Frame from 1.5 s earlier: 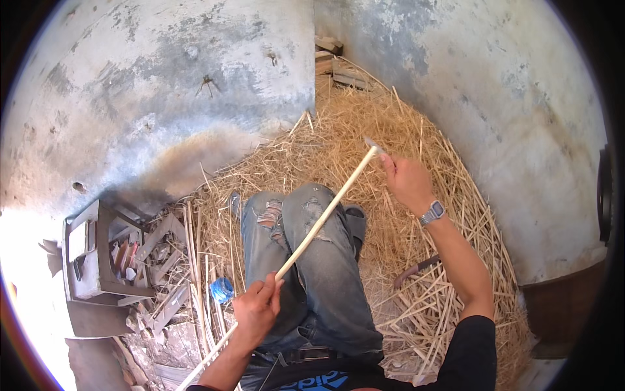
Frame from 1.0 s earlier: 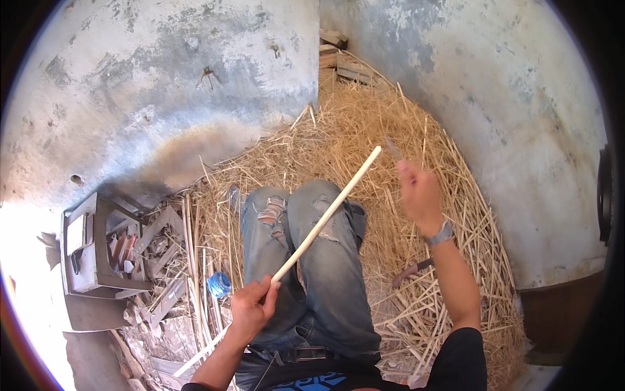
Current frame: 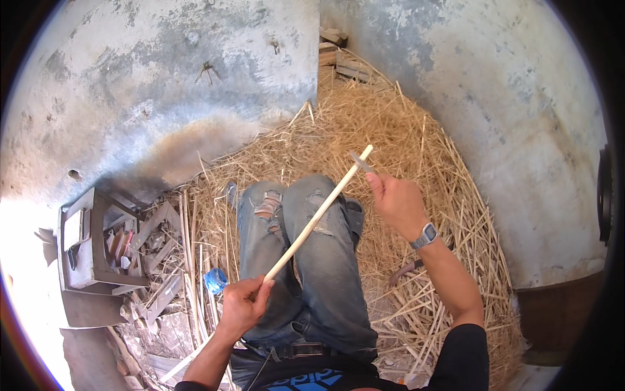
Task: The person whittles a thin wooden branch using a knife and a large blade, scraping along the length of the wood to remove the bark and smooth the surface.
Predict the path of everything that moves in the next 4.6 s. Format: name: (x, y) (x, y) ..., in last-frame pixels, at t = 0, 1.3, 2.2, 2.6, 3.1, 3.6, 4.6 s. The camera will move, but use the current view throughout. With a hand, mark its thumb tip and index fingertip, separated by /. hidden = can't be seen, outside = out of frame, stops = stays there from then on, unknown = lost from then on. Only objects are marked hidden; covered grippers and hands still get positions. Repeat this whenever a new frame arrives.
long thin wooden strip: (276, 269) (277, 268) (279, 267) (279, 267) (282, 269) (282, 267) (291, 261)
pink-handled knife: (370, 172) (372, 162) (366, 156) (317, 214) (323, 210) (365, 161) (367, 164)
left hand: (271, 284)/(267, 287) (268, 284)/(271, 282) (272, 283)/(275, 281) (273, 283)/(274, 280) (278, 284)/(277, 280) (280, 280)/(277, 275) (290, 272)/(288, 268)
right hand: (367, 178)/(377, 194) (365, 162)/(379, 180) (366, 163)/(361, 143) (331, 219)/(314, 201) (333, 214)/(319, 195) (366, 165)/(362, 147) (368, 173)/(364, 155)

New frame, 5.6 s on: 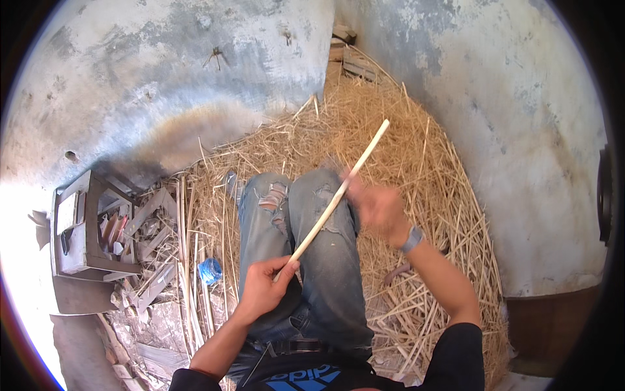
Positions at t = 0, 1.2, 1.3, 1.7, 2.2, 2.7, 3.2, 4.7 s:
long thin wooden strip: (297, 254) (290, 254) (288, 254) (295, 249) (305, 244) (312, 239) (355, 197) (382, 110)
pink-handled knife: (351, 183) (380, 149) (334, 201) (347, 187) (369, 195) (380, 181) (457, 150) (334, 204)
left hand: (296, 263)/(295, 257) (290, 265)/(285, 260) (287, 267)/(282, 262) (288, 263)/(284, 260) (290, 265)/(287, 258) (290, 269)/(288, 253) (227, 278)/(225, 275) (308, 235)/(316, 236)
right hand: (367, 186)/(356, 161) (384, 165)/(377, 137) (353, 199)/(339, 181) (359, 193)/(349, 176) (350, 198)/(353, 192) (358, 182)/(356, 184) (446, 132)/(445, 144) (308, 213)/(313, 197)

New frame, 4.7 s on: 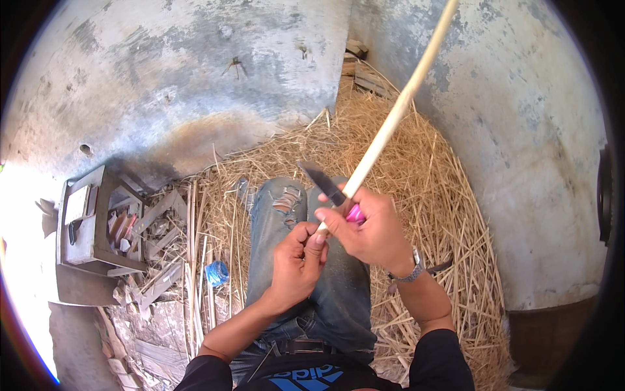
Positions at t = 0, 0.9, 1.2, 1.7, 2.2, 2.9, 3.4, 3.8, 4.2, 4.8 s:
long thin wooden strip: (392, 122) (369, 117) (361, 120) (344, 123) (244, 176) (286, 264) (302, 258) (311, 253) (308, 264) (308, 268)
pink-handled knife: (347, 205) (357, 200) (356, 201) (354, 215) (365, 229) (390, 186) (356, 225) (345, 238) (377, 188) (348, 242)
left hand: (320, 234)/(327, 236) (323, 255)/(337, 229) (329, 257)/(340, 227) (338, 263)/(338, 248) (297, 288)/(288, 266) (291, 262)/(294, 261) (311, 247)/(320, 255) (321, 239)/(329, 246) (318, 252)/(324, 258) (316, 257)/(324, 264)
right hand: (322, 212)/(328, 198) (337, 207)/(329, 207) (336, 209)/(329, 209) (336, 226)/(333, 220) (349, 246)/(350, 241) (380, 189)/(374, 181) (352, 232)/(358, 237) (336, 245)/(358, 251) (369, 193)/(385, 210) (344, 247)/(367, 252)

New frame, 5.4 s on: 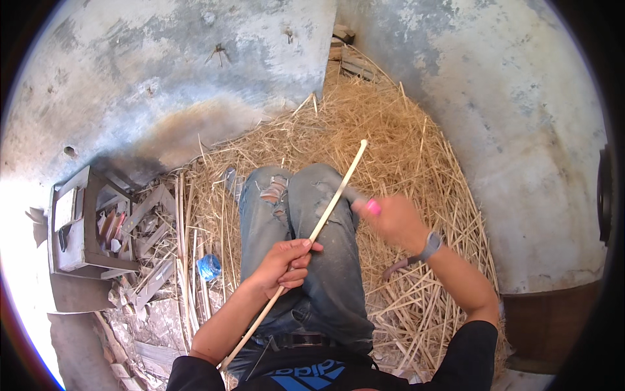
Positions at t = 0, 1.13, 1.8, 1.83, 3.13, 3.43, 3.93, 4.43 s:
long thin wooden strip: (302, 256) (303, 258) (300, 260) (300, 260) (297, 265) (299, 264) (317, 239) (366, 187)
pink-handled knife: (366, 203) (373, 189) (384, 183) (373, 198) (371, 204) (414, 170) (461, 163) (511, 163)
left hand: (307, 243)/(319, 249) (311, 249)/(323, 253) (312, 252)/(318, 252) (312, 253)/(318, 252) (311, 259)/(308, 249) (314, 261)/(312, 248) (290, 263)/(292, 257) (208, 248)/(206, 239)
right hand: (355, 211)/(372, 223) (367, 197)/(386, 213) (376, 190)/(391, 202) (366, 205)/(383, 215) (368, 209)/(382, 221) (403, 169)/(398, 181) (443, 152)/(437, 159) (503, 146)/(497, 140)

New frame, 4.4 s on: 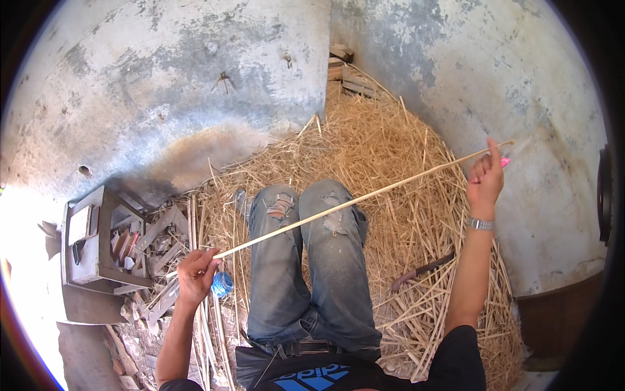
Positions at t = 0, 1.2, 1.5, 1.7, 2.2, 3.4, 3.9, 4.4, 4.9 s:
long thin wooden strip: (361, 198) (385, 120) (360, 161) (346, 189) (339, 207) (353, 207) (363, 196) (390, 198) (457, 221)
pink-handled knife: (505, 161) (373, 174) (339, 213) (345, 235) (377, 191) (398, 171) (363, 209) (382, 213) (483, 219)
left hand: (218, 261)/(216, 253) (308, 248)/(318, 237) (315, 245)/(326, 230) (317, 244)/(332, 238) (301, 269)/(315, 265) (247, 306)/(249, 296) (308, 262)/(307, 254) (323, 262)/(320, 257) (239, 261)/(236, 258)
right hand: (495, 146)/(488, 141) (345, 183)/(338, 180) (329, 218)/(345, 226) (335, 240)/(356, 245) (370, 193)/(389, 215) (386, 170)/(395, 189) (338, 219)/(362, 230) (358, 223)/(360, 223) (475, 209)/(472, 214)

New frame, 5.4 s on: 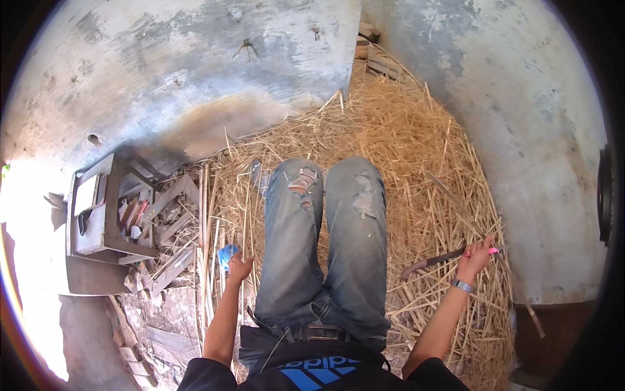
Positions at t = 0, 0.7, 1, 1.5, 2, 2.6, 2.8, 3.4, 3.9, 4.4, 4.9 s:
long thin wooden strip: (489, 245) (450, 178) (459, 180) (466, 175) (411, 142) (378, 140) (369, 140) (376, 157) (375, 173) (373, 166) (373, 163)
pink-handled knife: (494, 250) (467, 186) (462, 187) (444, 183) (393, 182) (357, 184) (386, 178) (415, 170) (416, 144) (395, 159) (372, 193)
left hand: (252, 257)/(238, 252) (227, 206)/(213, 172) unknown
right hand: (493, 234)/(487, 237) (453, 170)/(444, 170) (444, 171)/(437, 173) (417, 174)/(413, 178) (367, 174)/(361, 181) (341, 181)/(335, 186) (371, 171)/(359, 183) (418, 170)/(407, 177) (419, 139)/(418, 152) (396, 159)/(397, 175) (382, 184)/(382, 195)

